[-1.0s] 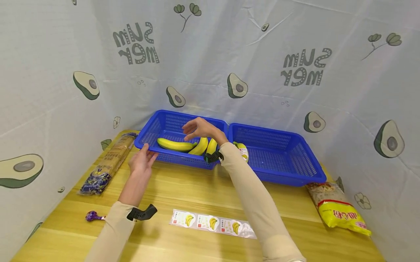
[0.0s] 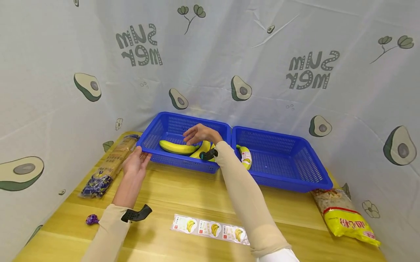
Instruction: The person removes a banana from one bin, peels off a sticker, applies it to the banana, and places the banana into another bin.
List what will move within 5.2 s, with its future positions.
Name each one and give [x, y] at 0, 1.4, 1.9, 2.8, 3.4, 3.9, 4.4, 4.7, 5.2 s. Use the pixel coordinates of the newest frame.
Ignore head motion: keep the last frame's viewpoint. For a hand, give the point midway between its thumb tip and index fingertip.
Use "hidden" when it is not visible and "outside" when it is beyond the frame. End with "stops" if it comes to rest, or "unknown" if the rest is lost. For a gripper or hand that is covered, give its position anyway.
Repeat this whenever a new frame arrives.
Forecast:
yellow banana with green tip: [178, 148] [180, 149] [182, 141] [186, 142] [190, 149] [198, 160] [203, 173] [207, 180] [216, 193]
right hand: [192, 141] [192, 146] [195, 138] [201, 139] [207, 147] [215, 158] [221, 172] [225, 180] [235, 194]

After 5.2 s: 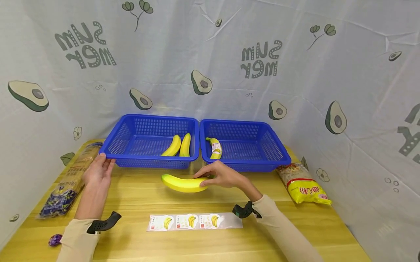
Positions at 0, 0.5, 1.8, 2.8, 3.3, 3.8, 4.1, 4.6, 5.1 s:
yellow banana with green tip: [186, 185] [191, 189] [195, 192] stops
left hand: [110, 153] [110, 153] [115, 153] [185, 178] [211, 210] [205, 222] [201, 223] [200, 226] [204, 227]
right hand: [204, 184] [209, 188] [213, 191] stops

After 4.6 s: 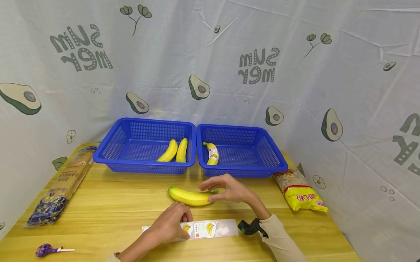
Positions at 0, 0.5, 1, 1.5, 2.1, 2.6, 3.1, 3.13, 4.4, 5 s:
white sticker backing strip: [192, 230] [193, 234] [190, 232] [188, 220] [194, 216] [195, 215] [193, 213] [193, 213] [194, 221] [196, 226]
banana label sticker: [205, 229] [207, 233] [205, 230] [205, 213] [208, 214] [208, 212] [205, 211] stops
left hand: [196, 234] [200, 235] [198, 232] [198, 219] [202, 215] [202, 214] [200, 212] [200, 212] [201, 221] [203, 228]
right hand: [211, 195] [212, 197] [210, 210] [208, 217] [208, 214] [210, 212] [214, 209] [214, 209] [218, 206] [217, 205]

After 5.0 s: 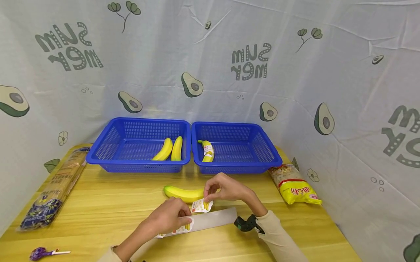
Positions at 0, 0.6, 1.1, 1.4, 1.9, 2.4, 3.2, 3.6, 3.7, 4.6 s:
banana label sticker: [202, 206] [199, 204] [193, 195] [192, 193] [192, 195] stops
left hand: [199, 225] [198, 215] [193, 201] [191, 200] [191, 201] [190, 201] [191, 199] [197, 196] [197, 196] [193, 198]
right hand: [213, 202] [209, 201] [205, 192] [203, 190] [203, 191] [202, 191] [201, 194] [200, 197] stops

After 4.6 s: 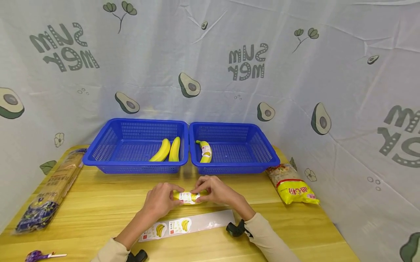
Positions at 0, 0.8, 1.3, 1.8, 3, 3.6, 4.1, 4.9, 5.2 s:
yellow banana with green tip: [186, 198] [186, 198] [187, 199] [189, 199] [191, 187] [195, 190] [200, 192] [207, 203] [210, 201]
banana label sticker: [189, 198] [188, 198] [190, 198] [193, 198] [197, 184] [200, 186] [205, 188] [213, 195] [216, 192]
left hand: [191, 199] [184, 199] [186, 199] [190, 200] [194, 191] [199, 194] [202, 190] [199, 170] [202, 169]
right hand: [201, 199] [199, 199] [201, 197] [202, 193] [216, 190] [211, 187] [217, 188] [222, 193] [225, 189]

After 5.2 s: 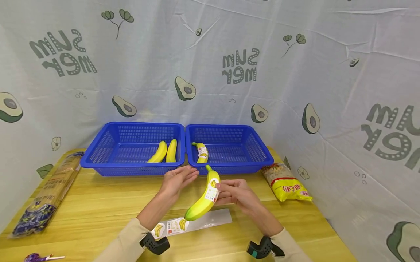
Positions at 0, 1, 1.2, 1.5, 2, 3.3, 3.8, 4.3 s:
yellow banana with green tip: [207, 198] [216, 166] [217, 160] [218, 150] [218, 142] [215, 144] [212, 148] [212, 153]
banana label sticker: [213, 191] [219, 159] [219, 152] [220, 142] [219, 134] [215, 138] [214, 144] [212, 150]
right hand: [221, 187] [228, 153] [227, 146] [227, 136] [226, 128] [224, 134] [221, 140] [221, 147]

